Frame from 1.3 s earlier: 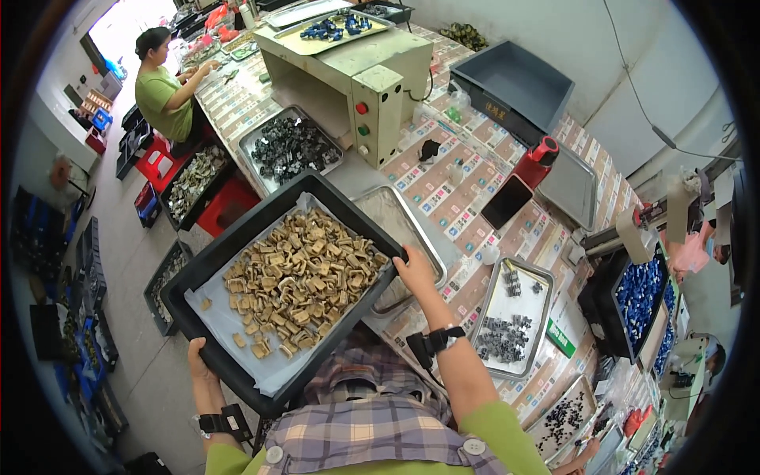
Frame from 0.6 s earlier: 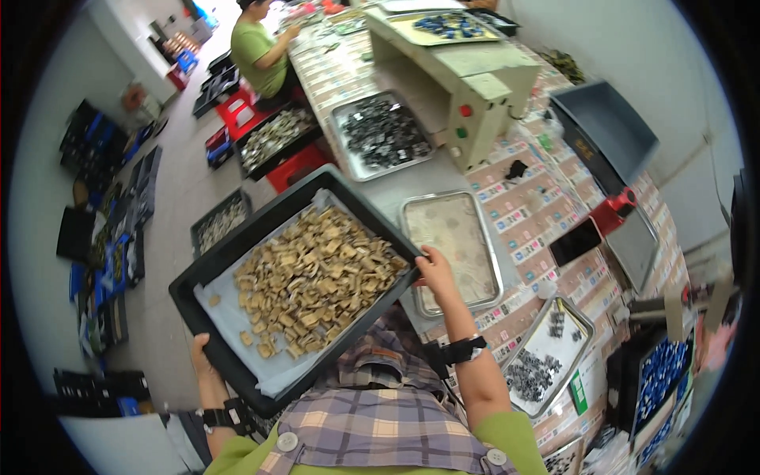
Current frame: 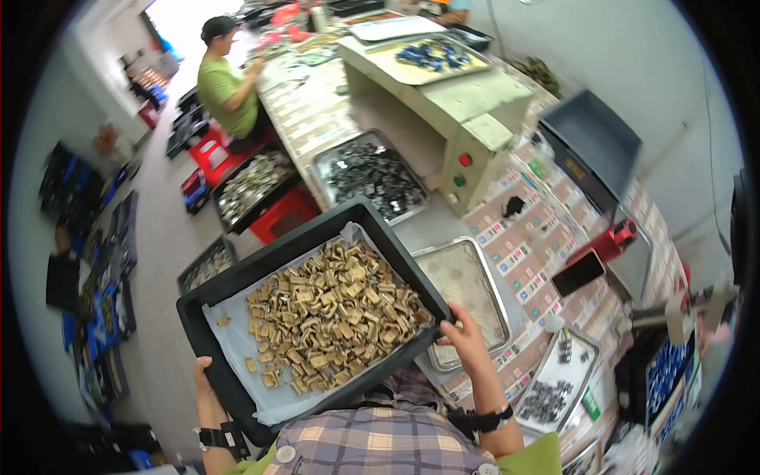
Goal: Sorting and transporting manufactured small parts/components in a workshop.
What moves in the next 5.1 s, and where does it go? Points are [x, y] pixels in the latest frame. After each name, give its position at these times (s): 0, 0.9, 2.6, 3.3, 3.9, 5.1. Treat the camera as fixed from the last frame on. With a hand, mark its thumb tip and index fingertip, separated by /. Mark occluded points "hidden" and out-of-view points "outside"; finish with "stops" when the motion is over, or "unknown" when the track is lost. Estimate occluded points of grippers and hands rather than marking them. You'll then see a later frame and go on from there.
black plastic bin of tan parts: [315, 318] [314, 289] hidden [309, 218] [294, 196] [297, 202]
metal tray with yellow liner: [427, 59] [427, 59] [398, 69] [379, 41] [390, 28] [405, 18]
pile of blue and metal parts: [433, 53] [433, 53] [427, 74] [406, 51] [372, 48] [374, 56]
left hand: [206, 359]/[221, 341] [207, 313]/[222, 307] unknown
right hand: [442, 324]/[447, 306] [414, 307]/[431, 286] [444, 113]/[460, 108] [438, 51]/[442, 47] [440, 11]/[444, 11] outside/[468, 0]

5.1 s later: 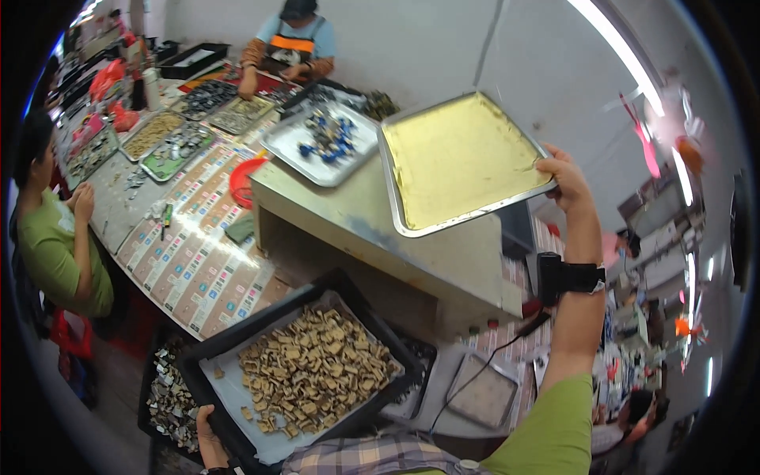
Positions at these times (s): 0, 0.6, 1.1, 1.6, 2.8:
black plastic bin of tan parts: [303, 372] [282, 363] [285, 361] [296, 362] [305, 387]
metal tray with yellow liner: [463, 162] [529, 409] [484, 398] [474, 392] [486, 392]
left hand: [210, 406]/[220, 406] [199, 394]/[206, 393] [201, 399]/[201, 399] [207, 396]/[210, 396] [207, 436]/[200, 413]
right hand: [542, 170]/[531, 155] [561, 439]/[565, 426] [493, 438]/[495, 430] [493, 425]/[494, 426] [421, 380]/[428, 378]

